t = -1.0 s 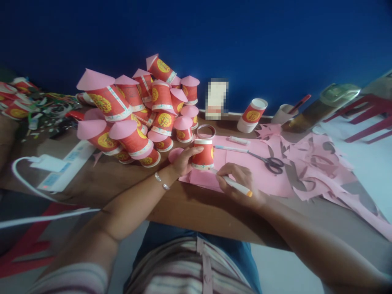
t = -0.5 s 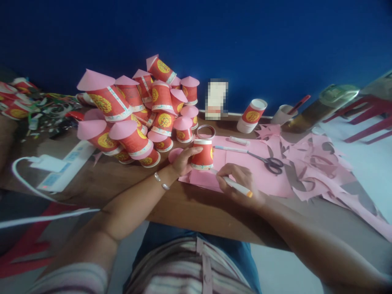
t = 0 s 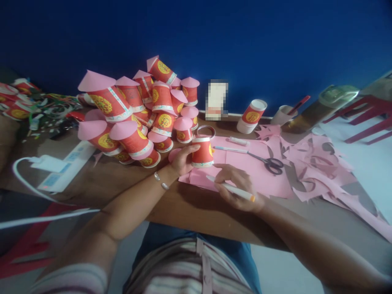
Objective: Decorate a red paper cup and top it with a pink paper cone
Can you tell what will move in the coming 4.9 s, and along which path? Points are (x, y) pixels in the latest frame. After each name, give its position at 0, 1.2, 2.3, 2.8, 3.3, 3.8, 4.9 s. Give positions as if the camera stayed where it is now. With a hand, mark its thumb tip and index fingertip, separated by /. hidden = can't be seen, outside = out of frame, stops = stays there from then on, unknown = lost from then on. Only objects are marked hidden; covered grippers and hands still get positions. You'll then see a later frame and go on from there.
left hand: (199, 145)/(208, 139) (209, 151)/(212, 141) (206, 149)/(211, 143) (201, 147)/(208, 135) (207, 151)/(210, 137) stops

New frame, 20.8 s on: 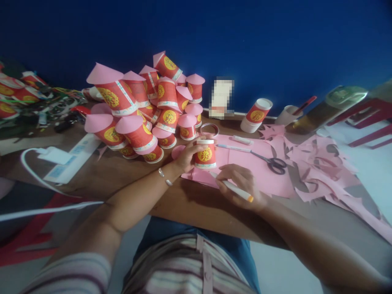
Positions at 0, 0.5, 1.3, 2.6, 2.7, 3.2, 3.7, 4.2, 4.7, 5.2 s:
red paper cup with yellow emblem: (205, 154) (205, 156) (204, 156) (204, 156) (204, 156) (209, 155) (214, 152) (219, 136) (217, 142) (217, 144)
white pen with orange end: (236, 189) (228, 188) (235, 189) (236, 189) (236, 189) (231, 189) (231, 185) (249, 180) (244, 175) (243, 176)
left hand: (208, 147)/(213, 134) (212, 149)/(215, 137) (212, 149)/(214, 138) (212, 151)/(215, 138) (212, 150)/(215, 138) (210, 147)/(213, 133) (217, 149)/(218, 145) (221, 132)/(219, 128) (221, 137)/(220, 137) (221, 139)/(220, 137)
right hand: (219, 180)/(218, 183) (215, 182)/(214, 184) (217, 178)/(217, 182) (219, 177)/(219, 181) (218, 177)/(219, 181) (216, 183)/(216, 186) (216, 181)/(216, 183) (228, 168)/(228, 170) (227, 165)/(226, 167) (226, 165)/(225, 167)

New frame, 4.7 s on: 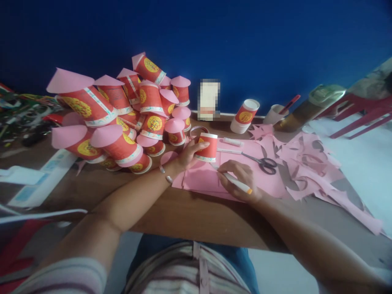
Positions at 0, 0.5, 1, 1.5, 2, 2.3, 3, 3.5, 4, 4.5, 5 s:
white pen with orange end: (236, 182) (234, 183) (231, 182) (232, 182) (232, 183) (233, 182) (233, 182) (233, 184) (233, 182) (236, 163) (231, 179)
left hand: (210, 143)/(210, 141) (210, 145)/(210, 142) (212, 146)/(211, 145) (210, 146)/(211, 145) (210, 146)/(210, 144) (209, 147)/(210, 143) (208, 145)/(207, 142) (206, 141)/(204, 141) (205, 141)/(204, 141) (200, 139)/(204, 137) (204, 141)/(204, 137)
right hand: (218, 172)/(217, 174) (217, 172)/(216, 174) (215, 172)/(214, 175) (216, 171)/(215, 174) (216, 172)/(215, 175) (217, 171)/(216, 174) (217, 172)/(217, 174) (216, 174)/(216, 177) (215, 171)/(214, 173) (219, 155)/(219, 156) (212, 169)/(213, 171)

